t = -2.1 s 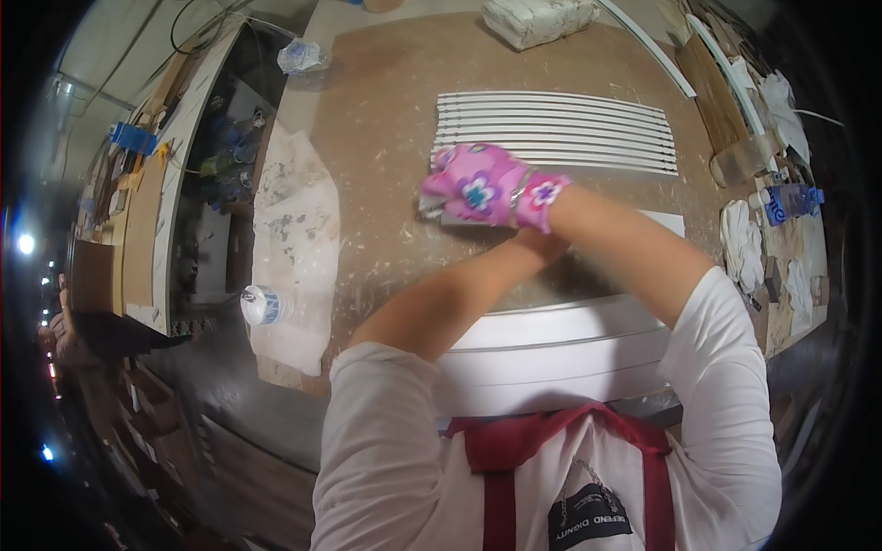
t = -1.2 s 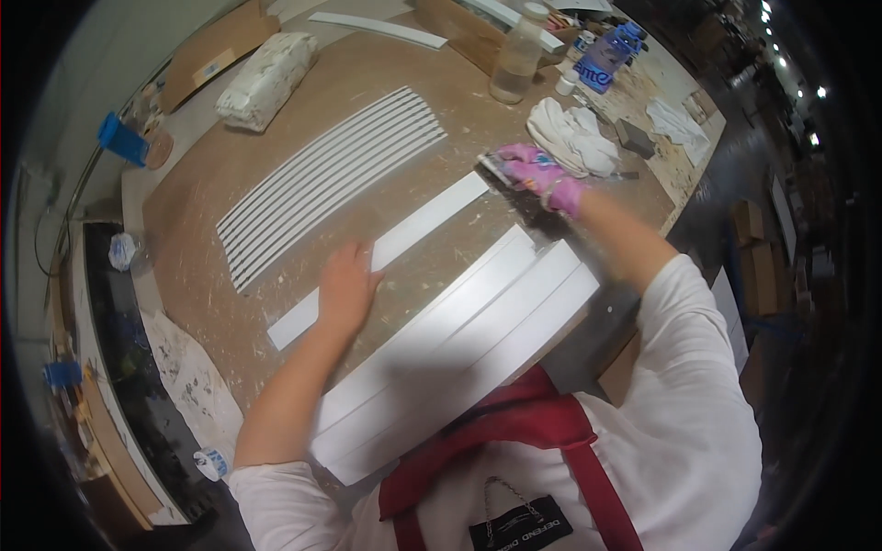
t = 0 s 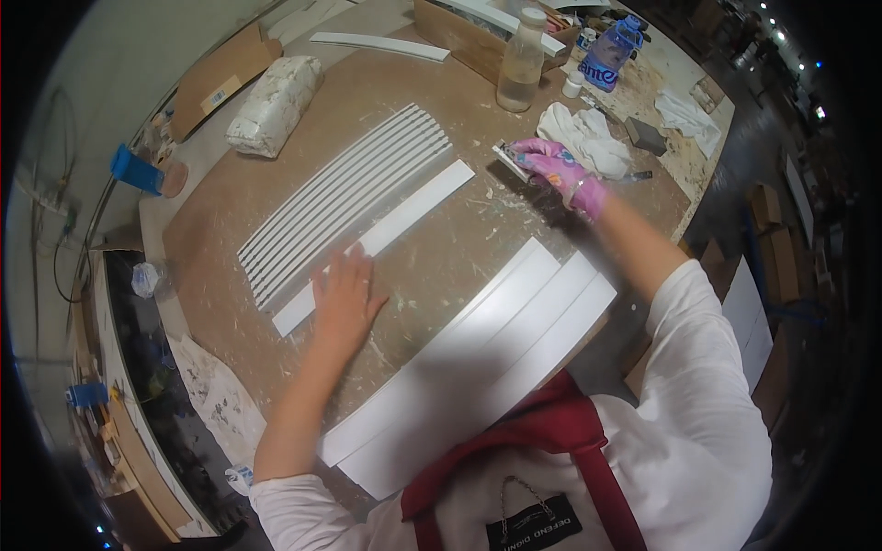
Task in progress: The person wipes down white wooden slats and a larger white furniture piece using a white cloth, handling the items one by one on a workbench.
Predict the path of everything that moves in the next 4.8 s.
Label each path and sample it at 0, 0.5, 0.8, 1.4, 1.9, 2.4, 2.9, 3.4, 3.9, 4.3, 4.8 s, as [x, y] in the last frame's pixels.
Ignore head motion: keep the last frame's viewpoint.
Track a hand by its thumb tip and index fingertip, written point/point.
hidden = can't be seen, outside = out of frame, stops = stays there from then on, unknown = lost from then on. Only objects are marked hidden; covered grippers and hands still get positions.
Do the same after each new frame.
small sanding block: [511, 161] [514, 199] [433, 177] [255, 325] [285, 362] [331, 215] [469, 178] [545, 201] [539, 193] [483, 157] [491, 195]
white wooden slat: [372, 241] [375, 244] [374, 267] [390, 280] [380, 263] [374, 271] [376, 261] [397, 305] [434, 354] stops
white wooden slat: [349, 220] [349, 220] [349, 220] [349, 220] [349, 220] [349, 220] [349, 220] [349, 220] [343, 217] [366, 237] [374, 252]
left hand: [374, 293]/[355, 253] [364, 277]/[355, 247] [376, 293]/[363, 268] [392, 280]/[390, 263] [394, 270]/[384, 245] [388, 271]/[379, 245] [379, 285]/[371, 254] [386, 348]/[376, 307] [361, 283]/[331, 244] [353, 275]/[339, 247] [361, 285]/[349, 260]
right hand: [515, 159]/[508, 153] [506, 184]/[504, 186] [449, 180]/[440, 170] [288, 329]/[280, 327] [289, 348]/[281, 345] [351, 215]/[333, 201] [481, 179]/[476, 169] [556, 196]/[545, 185] [551, 187]/[541, 178] [490, 152]/[483, 147] [492, 185]/[486, 187]

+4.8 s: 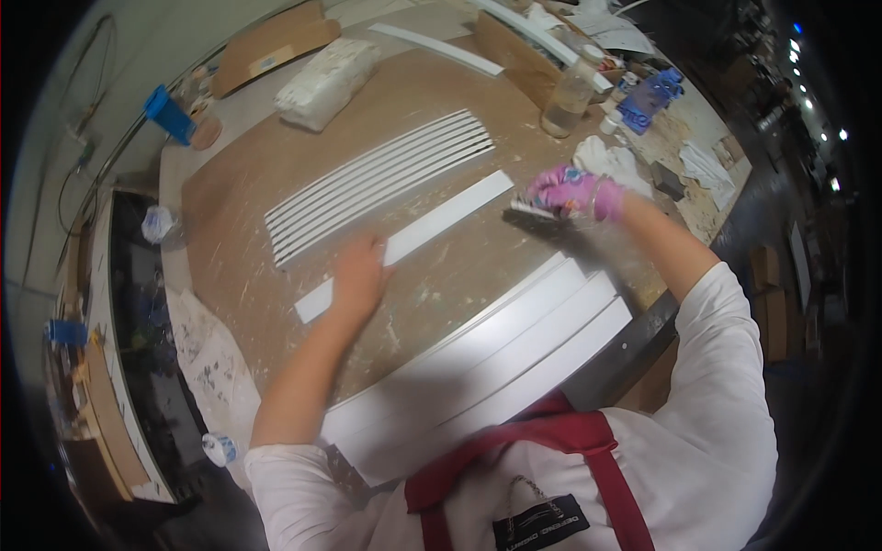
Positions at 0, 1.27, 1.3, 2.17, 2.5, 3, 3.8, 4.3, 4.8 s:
small sanding block: [532, 209] [543, 165] [542, 166] [371, 227] [284, 316] [461, 137] [586, 214] [583, 218] [532, 179]
white wooden slat: [404, 242] [396, 229] [394, 227] [407, 256] [415, 251] [398, 249] [439, 342] stops
white wooden slat: [382, 196] [382, 196] [382, 196] [382, 196] [382, 196] [382, 196] [382, 196] [402, 215] [413, 240]
left hand: [389, 269]/[383, 243] [393, 249]/[388, 222] [392, 249]/[388, 222] [403, 266]/[405, 247] [424, 259]/[429, 244] [394, 274]/[393, 245] [415, 300]/[406, 244] [383, 253]/[375, 218] [398, 268]/[394, 241]
right hand: [535, 200]/[528, 201] [545, 156]/[540, 149] [546, 159]/[541, 154] [382, 230]/[368, 219] [300, 308]/[293, 311] [484, 154]/[467, 127] [596, 217]/[590, 203] [594, 225]/[588, 213] [539, 178]/[533, 169]

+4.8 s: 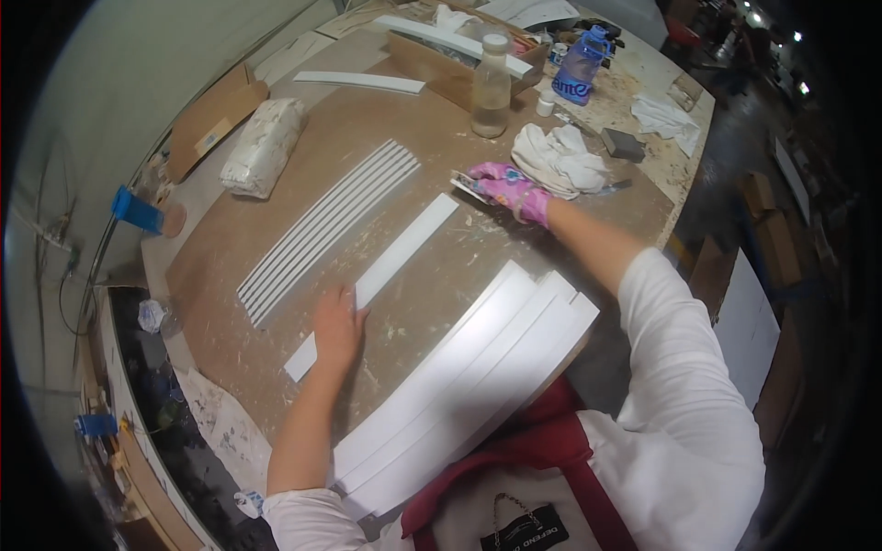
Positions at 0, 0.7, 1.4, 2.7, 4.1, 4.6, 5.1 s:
small sanding block: [470, 187] [360, 250] [256, 312] [445, 199] [549, 210] [548, 223] [523, 190]
white wooden slat: [371, 282] [365, 292] [372, 280] [366, 287] [416, 398] hidden hidden
left hand: [363, 312]/[351, 289] [364, 302]/[355, 288] [348, 281]/[343, 274] [370, 304]/[356, 282] [247, 476]/[260, 448] [322, 477]/[322, 456] [313, 300]/[281, 271]
right hand: [475, 185]/[469, 176] [376, 251]/[359, 240] [257, 312]/[251, 304] [452, 199]/[447, 187] [569, 228]/[553, 199] [576, 250]/[558, 217] [544, 185]/[527, 187]

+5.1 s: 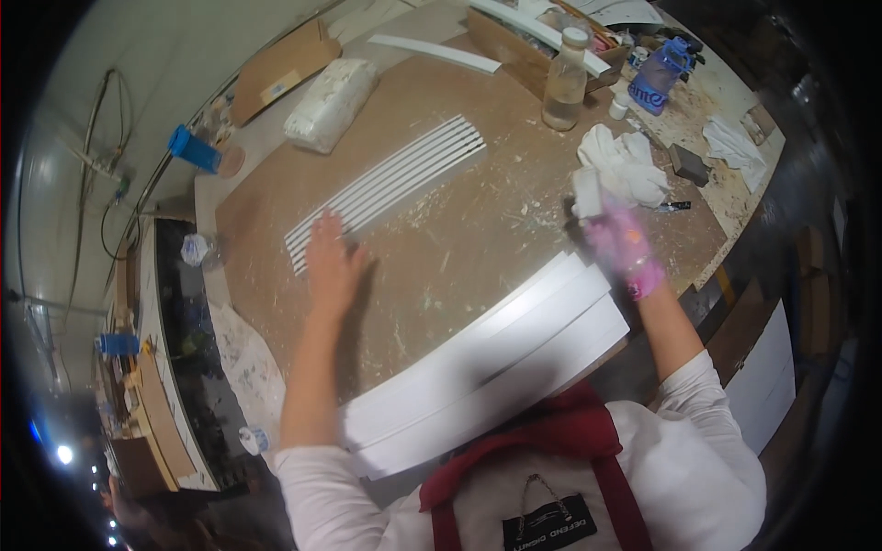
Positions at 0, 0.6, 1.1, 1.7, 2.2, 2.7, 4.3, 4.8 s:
small sanding block: [587, 193] [533, 159] [517, 166] [484, 171] [320, 307] [541, 134] [331, 305] [343, 243]
white wooden slat: [386, 204] [409, 222] [408, 222] [426, 248] [442, 258] [436, 260] stops
left hand: [362, 256]/[336, 223] [412, 244]/[403, 218] [411, 243]/[403, 216] [434, 259]/[426, 237] [456, 253]/[458, 234] [441, 273]/[437, 248] [414, 237]/[422, 219] [441, 244]/[442, 238]
right hand: [608, 194]/[591, 191] [542, 159]/[536, 150] [522, 164]/[517, 155] [496, 184]/[486, 165] [332, 308]/[326, 307] [548, 142]/[540, 127] [355, 298]/[336, 295] [361, 247]/[348, 234]

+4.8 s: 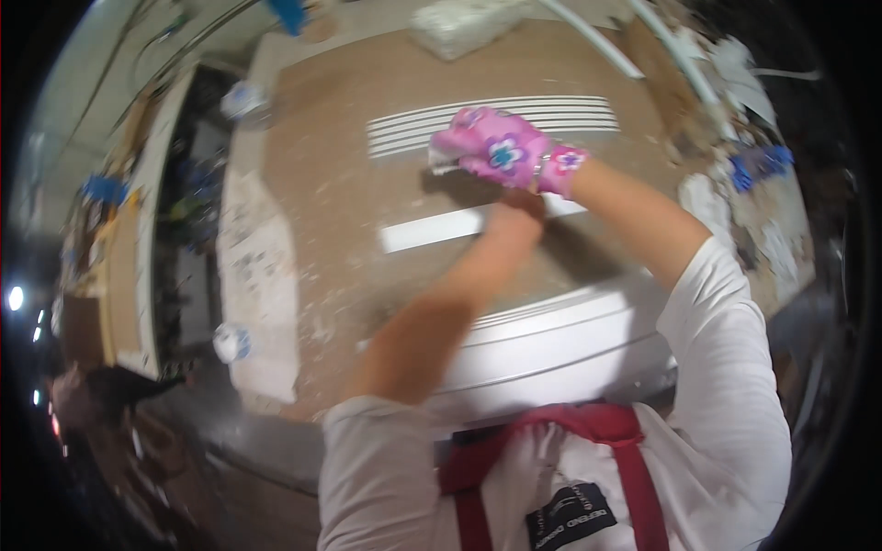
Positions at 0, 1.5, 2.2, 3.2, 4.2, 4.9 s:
small sanding block: [442, 156] [699, 227] [709, 229] [700, 222] [678, 224] [702, 235]
white wooden slat: [496, 218] [522, 325] [522, 325] [522, 325] hidden hidden
white wooden slat: hidden [548, 399] [535, 416] [536, 416] hidden hidden
left hand: [532, 204]/[532, 198] [539, 419]/[563, 381] [551, 428]/[566, 396] [554, 425]/[563, 412] [534, 417]/[552, 342] [535, 216]/[528, 150]
right hand: [463, 169]/[450, 149] [711, 239]/[708, 222] [719, 256]/[719, 232] [706, 249]/[707, 224] [690, 244]/[688, 221] [713, 245]/[707, 231]

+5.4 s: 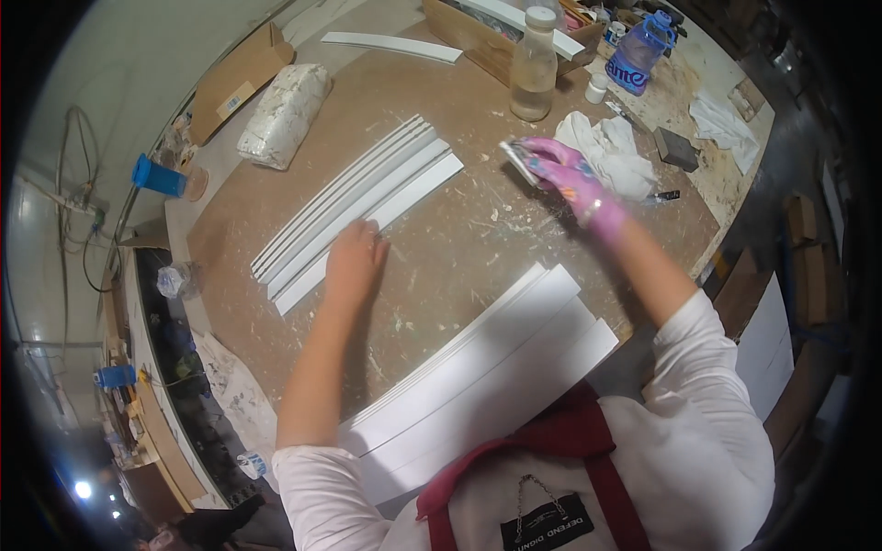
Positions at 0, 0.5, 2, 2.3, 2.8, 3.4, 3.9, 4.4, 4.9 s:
small sanding block: [520, 163] [492, 152] [415, 211] [301, 351] [278, 268] [280, 283] [507, 165] [571, 190] [571, 211]
white wooden slat: [364, 227] [367, 225] [413, 261] [405, 281] [391, 233] [398, 252] [398, 248] [382, 251] [444, 380]
white wooden slat: [351, 215] [347, 207] [337, 204] stops
left hand: [385, 248]/[372, 223] [376, 249]/[352, 218] [427, 275]/[413, 253] [427, 264]/[422, 243] [393, 229]/[393, 215] [402, 249]/[396, 236] [401, 269]/[387, 250] [372, 280]/[363, 258] [458, 454]/[441, 420]
right hand: [535, 162]/[526, 146] [502, 149]/[494, 141] [432, 220]/[419, 197] [309, 340]/[303, 340] [292, 268]/[274, 259] [292, 289]/[286, 282] [511, 163]/[506, 148] [581, 193]/[569, 176] [586, 211]/[577, 196]

